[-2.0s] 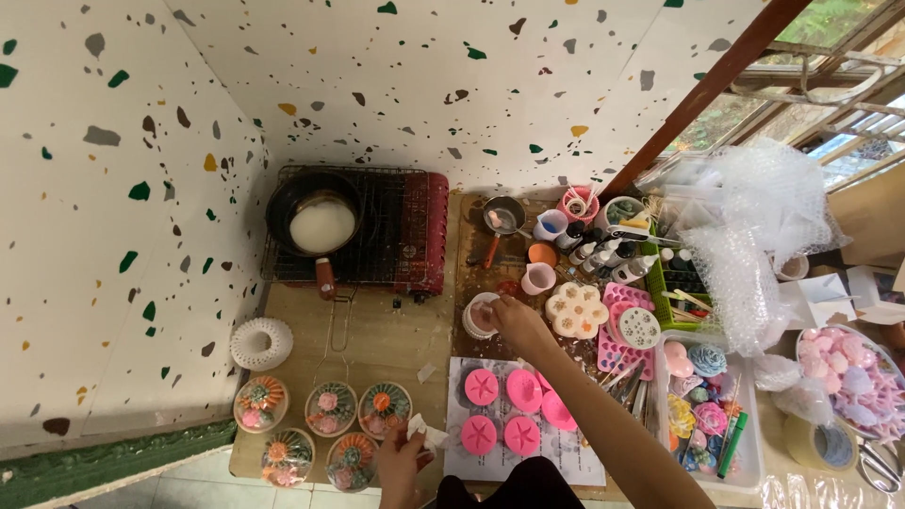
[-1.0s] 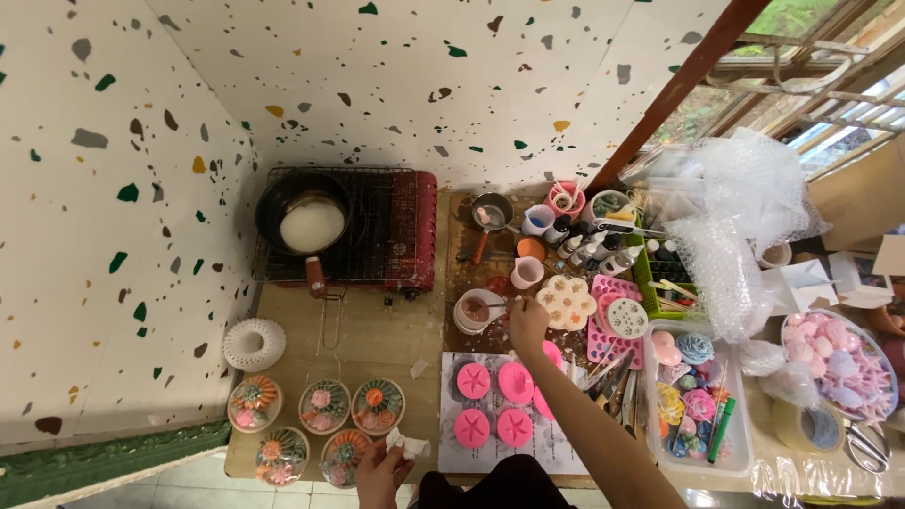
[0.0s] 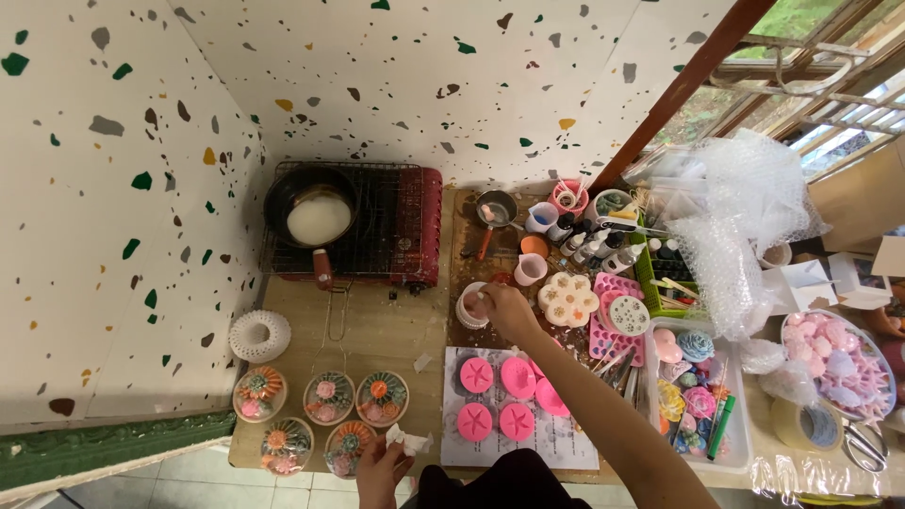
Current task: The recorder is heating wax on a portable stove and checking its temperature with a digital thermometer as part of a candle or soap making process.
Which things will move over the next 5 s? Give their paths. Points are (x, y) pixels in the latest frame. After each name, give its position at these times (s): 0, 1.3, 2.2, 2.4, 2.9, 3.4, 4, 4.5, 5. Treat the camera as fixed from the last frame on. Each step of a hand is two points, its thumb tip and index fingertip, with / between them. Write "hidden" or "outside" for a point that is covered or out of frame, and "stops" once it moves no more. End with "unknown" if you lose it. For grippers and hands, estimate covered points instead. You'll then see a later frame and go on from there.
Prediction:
right hand: (485, 301)/(483, 293) (477, 298)/(479, 298) (495, 285)/(494, 278) (497, 285)/(496, 276) (481, 305)/(477, 299) (480, 299)/(482, 299) stops

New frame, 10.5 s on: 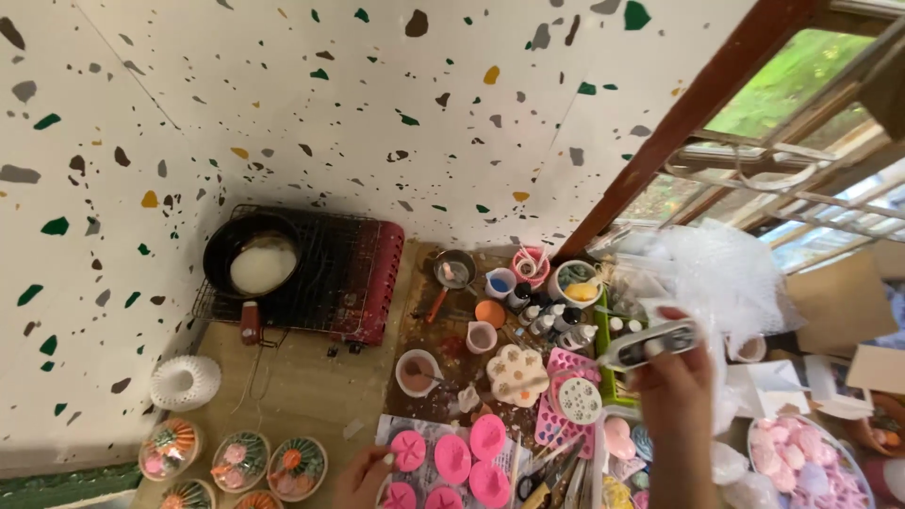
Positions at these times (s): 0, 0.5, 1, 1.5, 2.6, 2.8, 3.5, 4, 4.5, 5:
small metal stirring spoon: (428, 375) (428, 375) (426, 374) (410, 362) (399, 365) (396, 365) hidden hidden (409, 391) (409, 391)
crumpled white tissue: hidden (409, 480) outside outside outside outside outside hidden hidden hidden
digital probe thermometer: (636, 349) (489, 433) (311, 464) (300, 496) (312, 487) (319, 485) (343, 485) (362, 502) outside outside
small white probe tip cap: hidden (296, 497) outside outside outside outside (172, 475) (207, 451) (361, 452) (512, 453)
left hand: (383, 460)/(387, 451) (423, 483)/(442, 418) (305, 465)/(323, 450) (300, 488)/(320, 475) (309, 491)/(331, 470) (316, 488)/(339, 470) (342, 486)/(348, 485) (364, 502)/(368, 498) outside outside
right hand: (651, 344)/(664, 313) (533, 431)/(525, 404) (444, 384)/(456, 362) (416, 361)/(417, 354) (401, 364)/(406, 357) (404, 359)/(406, 354) (397, 363)/(401, 360) (391, 369)/(398, 368) (449, 403)/(440, 396) (516, 449)/(502, 456)

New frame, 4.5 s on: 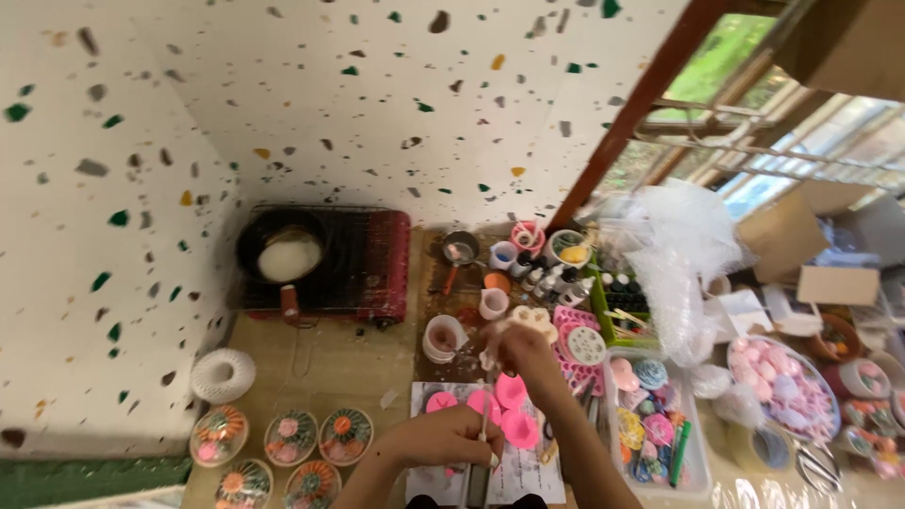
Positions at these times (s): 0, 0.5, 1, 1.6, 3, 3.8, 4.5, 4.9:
digital probe thermometer: (479, 460) (480, 483) (463, 460) (511, 375) (514, 381) (516, 374) stops
small white probe tip cap: (441, 378) (566, 362) (620, 336) hidden hidden hidden hidden hidden
left hand: (490, 457)/(490, 461) (498, 487)/(481, 498) (477, 463)/(459, 489) (508, 360)/(524, 369) (528, 382)/(534, 374) (521, 372)/(530, 363) (528, 375)/(537, 366) (531, 375)/(542, 368)
right hand: (502, 337)/(491, 336) (569, 358)/(557, 367) (602, 346)/(598, 341) (567, 371)/(553, 371) (573, 398)/(559, 385) (589, 395)/(557, 378) (574, 409)/(563, 380) (579, 410)/(564, 382)

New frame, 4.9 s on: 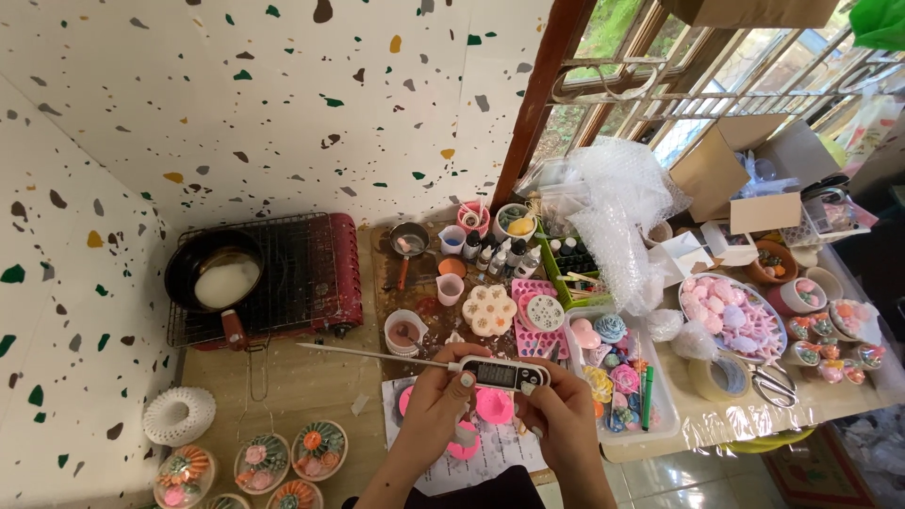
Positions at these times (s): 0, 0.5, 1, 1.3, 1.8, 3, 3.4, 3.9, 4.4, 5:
crumpled white tissue: hidden hidden (452, 435) (379, 492) outside outside outside (364, 485) (368, 489) (370, 492)
digital probe thermometer: (470, 369) (470, 369) (492, 343) (491, 308) (458, 319) (444, 319) (444, 318) (442, 322) (440, 319) (453, 321)
left hand: (472, 369)/(486, 359) (472, 369)/(485, 358) (462, 367)/(474, 349) (376, 418)/(397, 422) (344, 463)/(368, 465) (338, 457)/(366, 462) (347, 457)/(373, 463) (359, 427)/(377, 434) (366, 432)/(384, 440) (370, 436)/(386, 440)
right hand: (531, 391)/(515, 366) (531, 389)/(517, 367) (548, 335)/(531, 343) (527, 297)/(524, 312) (479, 305)/(481, 316) (468, 299)/(462, 315) (472, 299)/(466, 305) (468, 327)/(463, 302) (459, 307)/(468, 318) (482, 303)/(482, 322)

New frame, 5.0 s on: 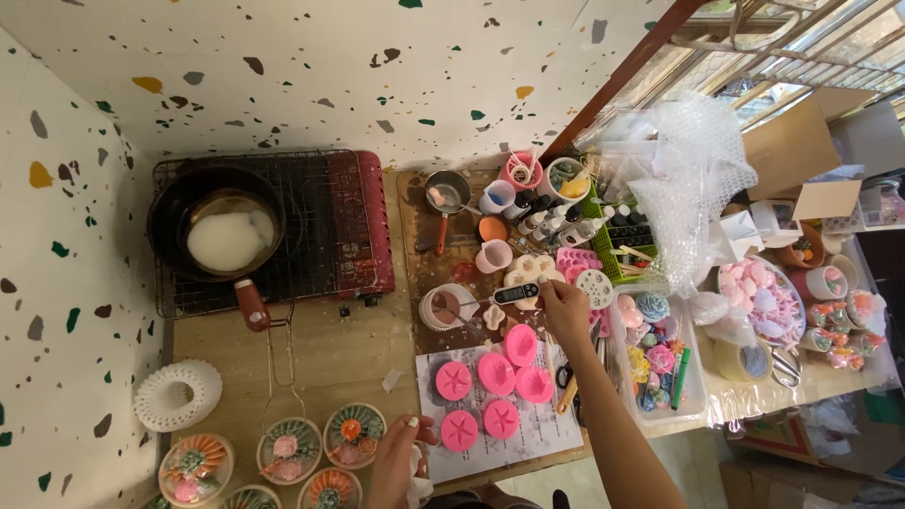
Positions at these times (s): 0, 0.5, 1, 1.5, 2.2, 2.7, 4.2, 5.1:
translucent plastic cup of pink wax: (447, 307) (447, 307) (447, 307) (447, 307) (447, 307) (447, 307) (455, 304) (467, 304)
small metal stirring spoon: (458, 318) (458, 318) (458, 318) (458, 318) (458, 318) (458, 318) (474, 323) (491, 323)
digital probe thermometer: (505, 296) (506, 295) (508, 294) (507, 295) (505, 297) (504, 296) (515, 301) (529, 305)
left hand: (413, 422)/(429, 424) (414, 419)/(432, 424) (417, 419)/(433, 423) (418, 417)/(435, 419) (418, 417)/(435, 421) (417, 416)/(434, 421) (452, 327)/(431, 285) (453, 329)/(440, 282)
right hand: (542, 280)/(538, 300) (546, 279)/(542, 296) (547, 278)/(543, 294) (545, 278)/(542, 292) (542, 282)/(540, 296) (542, 281)/(541, 297) (557, 291)/(552, 306) (572, 301)/(564, 312)

